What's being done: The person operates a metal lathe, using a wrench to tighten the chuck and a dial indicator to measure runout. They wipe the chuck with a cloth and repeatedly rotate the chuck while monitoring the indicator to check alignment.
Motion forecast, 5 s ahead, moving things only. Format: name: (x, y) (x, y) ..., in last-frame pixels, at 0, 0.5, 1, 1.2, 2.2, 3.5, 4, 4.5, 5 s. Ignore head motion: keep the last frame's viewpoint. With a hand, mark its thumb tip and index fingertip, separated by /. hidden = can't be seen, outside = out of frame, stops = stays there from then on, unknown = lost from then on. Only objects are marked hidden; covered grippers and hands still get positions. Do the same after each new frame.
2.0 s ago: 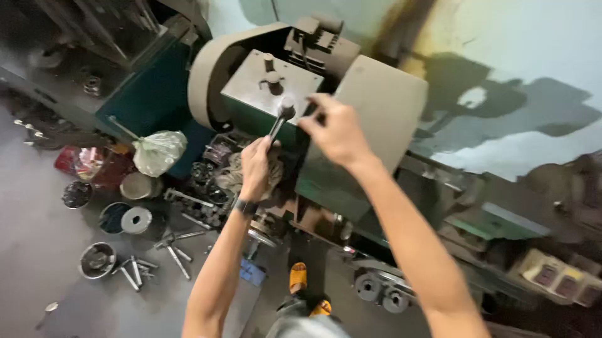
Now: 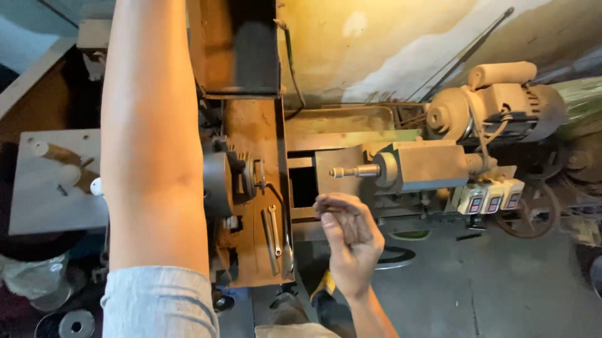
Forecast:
T-handle chuck key: hidden hidden hidden hidden hidden (346, 337) outside outside (206, 329)
hinged sheet-metal chuck guard: (235, 47) (236, 62) hidden hidden hidden (239, 73) stops
right hand: (327, 215)/(329, 201) (324, 232)/(320, 223) (319, 290)/(315, 287) (332, 278)/(329, 277) (291, 145)/(291, 142) (351, 337)/(349, 323) outside outside/(211, 336) (188, 337)/(166, 306)

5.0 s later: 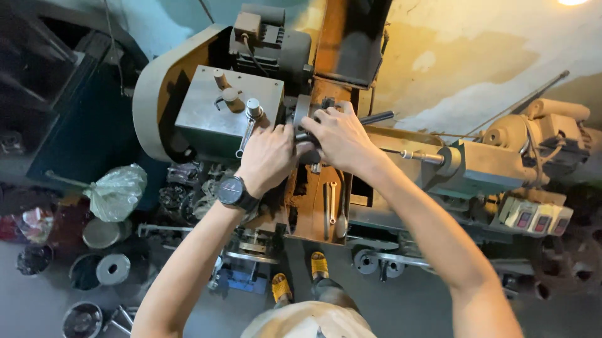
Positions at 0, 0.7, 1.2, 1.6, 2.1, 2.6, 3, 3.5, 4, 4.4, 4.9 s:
T-handle chuck key: (325, 131) (319, 110) (308, 104) (302, 111) (305, 110) (307, 80) (291, 79) (316, 92) (296, 99) (325, 85) (290, 91)
small grooved metal pulley: (335, 145) (335, 145) (353, 129) (334, 138) (335, 139) (379, 166) (486, 151) (520, 113) stops
left hand: (304, 141)/(288, 128) (312, 115)/(288, 117) (331, 111)/(343, 123) (314, 156)/(314, 149) (315, 155)/(309, 167) (290, 133)/(285, 121) (238, 67)/(245, 71) (362, 133)/(361, 121) (300, 51)/(294, 62) (316, 136)/(324, 125) (327, 66)/(323, 65)
right hand: (307, 147)/(304, 128) (456, 194)/(462, 176) (355, 120)/(365, 108) (314, 155)/(325, 131) (314, 157)/(324, 135) (354, 192)/(362, 155) (459, 187)/(469, 146) (485, 163)/(520, 143) (328, 135)/(337, 126) (323, 99)/(327, 113) (364, 149)/(369, 142)

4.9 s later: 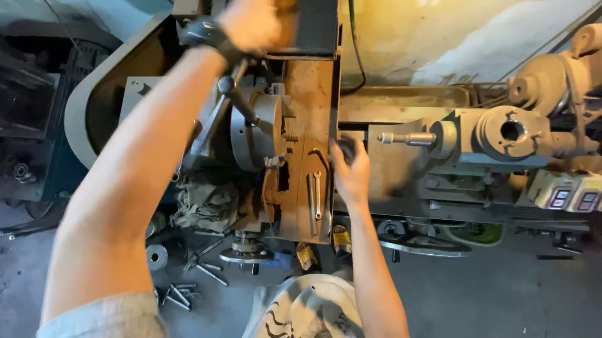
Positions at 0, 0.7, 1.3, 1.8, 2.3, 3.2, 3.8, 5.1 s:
T-handle chuck key: (227, 86) (212, 97) (205, 93) (217, 81) (223, 96) (234, 123) (234, 121) (234, 134)
left hand: (265, 37)/(259, 37) (187, 39)/(198, 48) (142, 141)/(153, 119) (324, 134)/(301, 119) unknown
right hand: (330, 146)/(340, 131) (305, 199)/(313, 178) (282, 168)/(291, 140) (293, 183)/(293, 168) (321, 170)/(316, 163) (286, 183)/(305, 153) (285, 182)/(307, 148) (299, 170)/(315, 149)

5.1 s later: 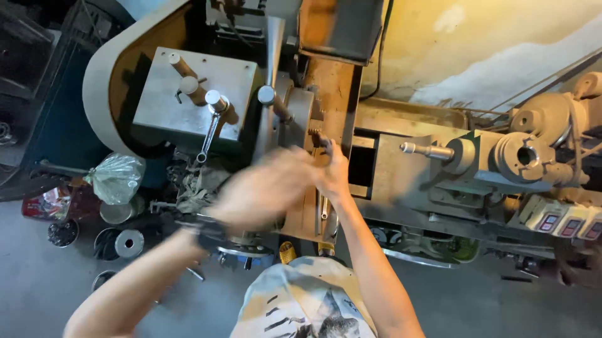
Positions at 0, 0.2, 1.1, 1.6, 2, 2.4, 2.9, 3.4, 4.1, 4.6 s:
T-handle chuck key: (267, 96) (274, 92) (278, 86) (284, 97) (293, 76) (290, 90) (311, 111) stops
small grooved metal pulley: (522, 157) (522, 157) (522, 157) (522, 157) (522, 157) (524, 139) (544, 206) (412, 300) (374, 234) (356, 227)
left hand: (291, 182)/(311, 160) (250, 98)/(274, 73) (391, 87)/(408, 57) (254, 159)/(256, 120) (278, 111)/(283, 58) (281, 119)/(279, 64) (323, 223)/(317, 200) (398, 311)/(396, 289) (374, 241)/(368, 238) (355, 233)/(349, 231)
right hand: (310, 152)/(326, 137) (296, 161)/(317, 137) (299, 157)/(324, 128) (300, 156)/(324, 129) (347, 156)/(371, 129) (491, 156)/(524, 133) (519, 202)/(519, 186) (409, 308)/(406, 298) (380, 228)/(381, 224) (395, 212)/(396, 203)

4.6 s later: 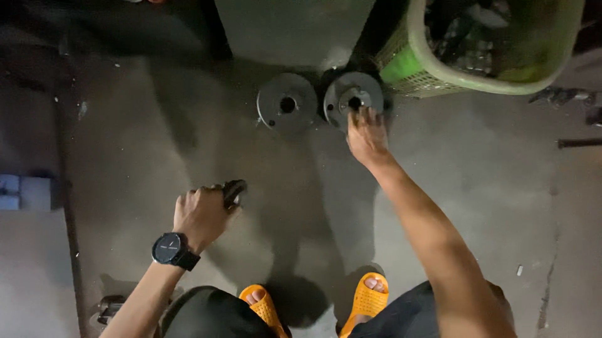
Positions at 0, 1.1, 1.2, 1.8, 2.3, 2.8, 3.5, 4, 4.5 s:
small grooved metal pulley: (231, 193) (221, 204) (231, 196) (323, 113) (320, 108) (560, 252) hidden hidden hidden
large metal disc with hub: (354, 101) (355, 98) (351, 107) (417, 273) (485, 321) hidden hidden hidden hidden
left hand: (240, 208)/(225, 203) (218, 215)/(204, 210) (227, 206)/(217, 197) (320, 128)/(323, 118) (313, 152)/(321, 134) outside unknown
right hand: (349, 135)/(352, 111) (335, 132)/(339, 95) (333, 137)/(337, 99) (411, 283)/(426, 261) (481, 318)/(493, 302) unknown

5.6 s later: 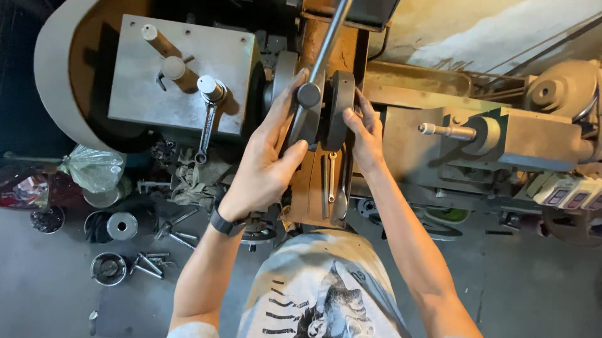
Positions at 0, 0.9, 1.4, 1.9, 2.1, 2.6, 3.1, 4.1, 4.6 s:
T-handle chuck key: (309, 95) (309, 93) (328, 74) (307, 88) (321, 49) (322, 76) (327, 61) (335, 55) (328, 59)
large metal disc with hub: (340, 111) (340, 112) (345, 113) (343, 115) (346, 115) (347, 124) (344, 114) stops
left hand: (301, 147)/(297, 80) (304, 145)/(297, 77) (317, 132)/(313, 63) (385, 20)/outside (334, 90)/(338, 24) (354, 106)/(355, 55) (327, 165)/(305, 107) (322, 146)/(312, 66) (320, 147)/(309, 71)
right hand: (346, 113)/(349, 88) (352, 125)/(340, 107) (360, 124)/(345, 108) (360, 122)/(344, 109) (361, 124)/(345, 112) (363, 125)/(347, 110) (358, 121)/(346, 109) (367, 96)/(345, 99) (362, 103)/(345, 103)

